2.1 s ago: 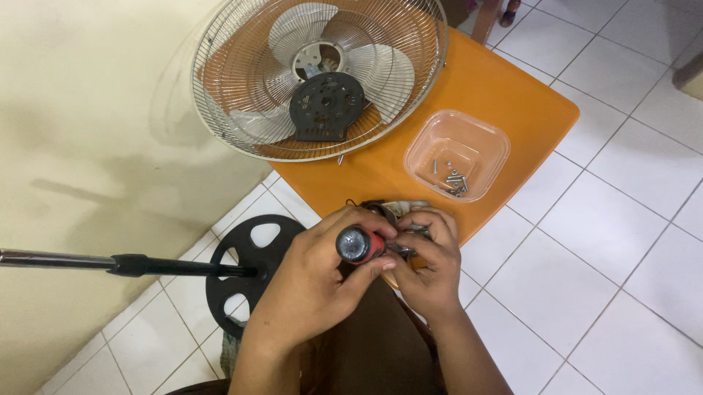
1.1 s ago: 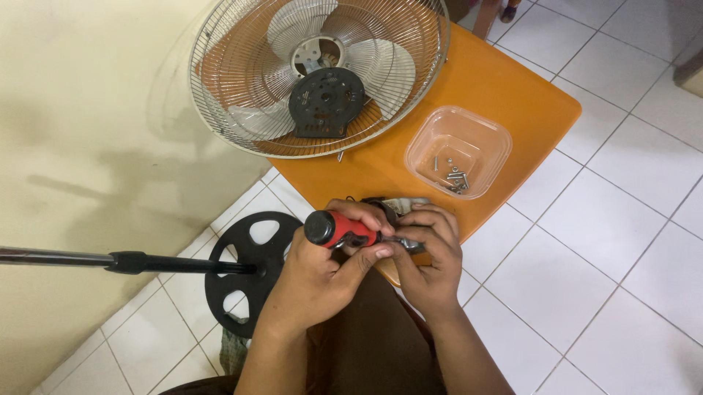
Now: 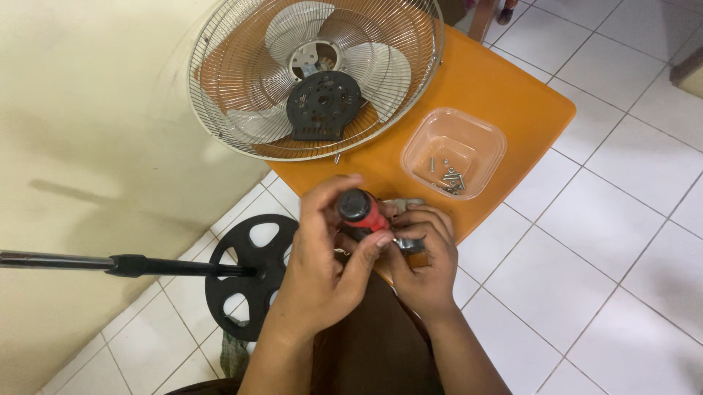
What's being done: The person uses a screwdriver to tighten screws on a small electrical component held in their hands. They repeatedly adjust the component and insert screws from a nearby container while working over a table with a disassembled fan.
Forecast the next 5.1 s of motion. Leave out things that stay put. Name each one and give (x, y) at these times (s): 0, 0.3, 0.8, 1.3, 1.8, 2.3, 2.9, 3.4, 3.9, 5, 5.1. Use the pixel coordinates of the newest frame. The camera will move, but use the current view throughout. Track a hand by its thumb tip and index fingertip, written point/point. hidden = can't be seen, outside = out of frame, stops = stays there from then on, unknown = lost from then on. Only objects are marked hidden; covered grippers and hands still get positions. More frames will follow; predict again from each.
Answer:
red and black screwdriver: (368, 217) (371, 216) (371, 213) (361, 210) (368, 220) (370, 220) (375, 202) (372, 216) (364, 208) (380, 225) (379, 228)
left hand: (386, 233)/(353, 176) (384, 229)/(355, 176) (397, 221)/(373, 182) (393, 206)/(375, 188) (402, 217)/(385, 202) (405, 222)/(390, 207) (405, 211)/(392, 181) (402, 226)/(384, 191) (390, 221)/(374, 183) (401, 248)/(385, 203) (399, 251)/(384, 206)

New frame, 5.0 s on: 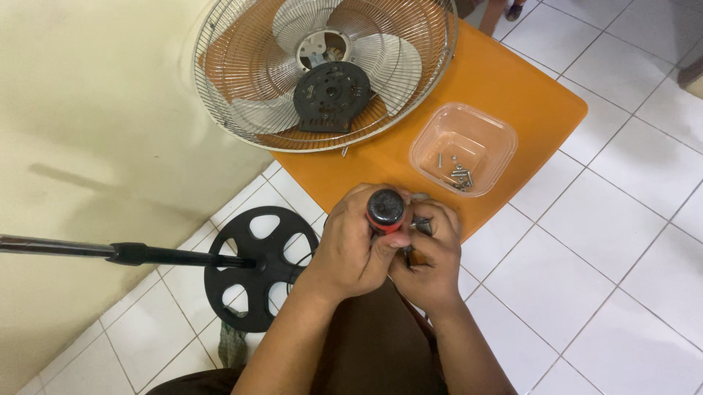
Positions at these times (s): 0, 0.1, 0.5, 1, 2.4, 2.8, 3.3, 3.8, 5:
red and black screwdriver: (387, 217) (386, 220) (396, 223) (361, 229) (353, 211) (352, 214) (362, 223) stops
metal fan motor: (416, 227) (417, 227) (408, 230) (397, 235) (400, 235) (400, 236) stops
left hand: (408, 241)/(393, 196) (406, 244)/(391, 199) (416, 245)/(406, 207) (386, 235)/(358, 199) (395, 189)/(372, 191) (397, 204)/(373, 199) (410, 218)/(387, 214) (407, 219)/(386, 217) (403, 221)/(380, 223)

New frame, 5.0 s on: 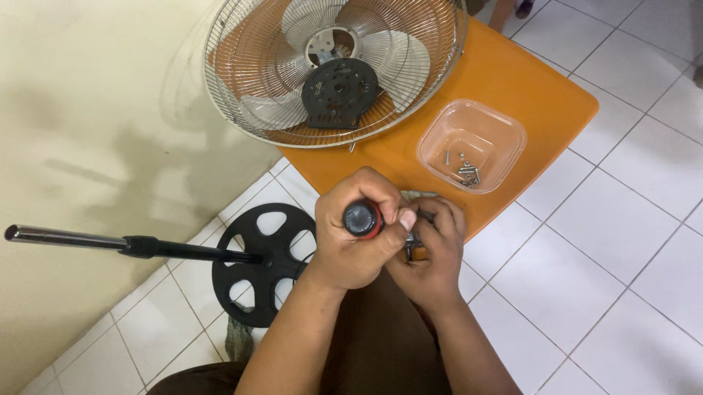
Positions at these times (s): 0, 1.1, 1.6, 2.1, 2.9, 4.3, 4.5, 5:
red and black screwdriver: (367, 222) (364, 223) (373, 213) (378, 210) (398, 193) (436, 165) (443, 169) (450, 175)
metal fan motor: (411, 236) (411, 239) (418, 234) (414, 238) (409, 234) (443, 225) stops
left hand: (411, 217)/(387, 219) (409, 224)/(385, 226) (419, 210)/(395, 206) (418, 212)/(395, 198) (411, 202)/(405, 177) (441, 167)/(415, 119) (445, 173)/(425, 123) (437, 178)/(425, 137)
right hand: (387, 238)/(398, 216) (384, 240)/(396, 219) (389, 238)/(396, 220) (394, 236)/(399, 220) (426, 226)/(428, 218) (469, 205)/(465, 193) (473, 207)/(475, 193) (482, 204)/(484, 195)

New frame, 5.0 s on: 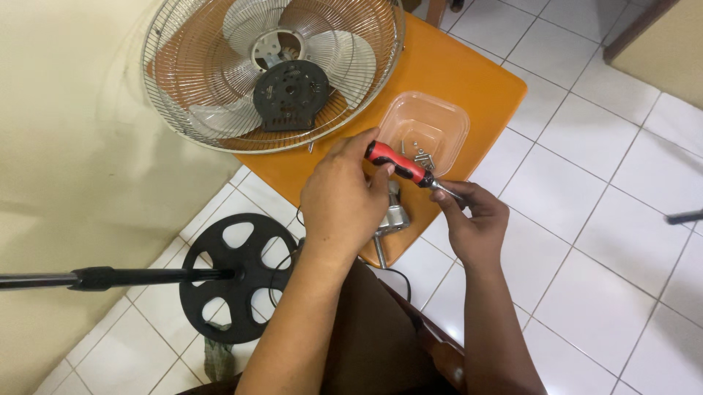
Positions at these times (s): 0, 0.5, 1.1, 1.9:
red and black screwdriver: (404, 168) (413, 172) (410, 179) (395, 183)
left hand: (391, 172)/(375, 133) (409, 180)/(380, 141) stops
right hand: (438, 193)/(439, 184) (440, 193)/(441, 187) (432, 193)/(431, 188) (417, 195)/(421, 186)

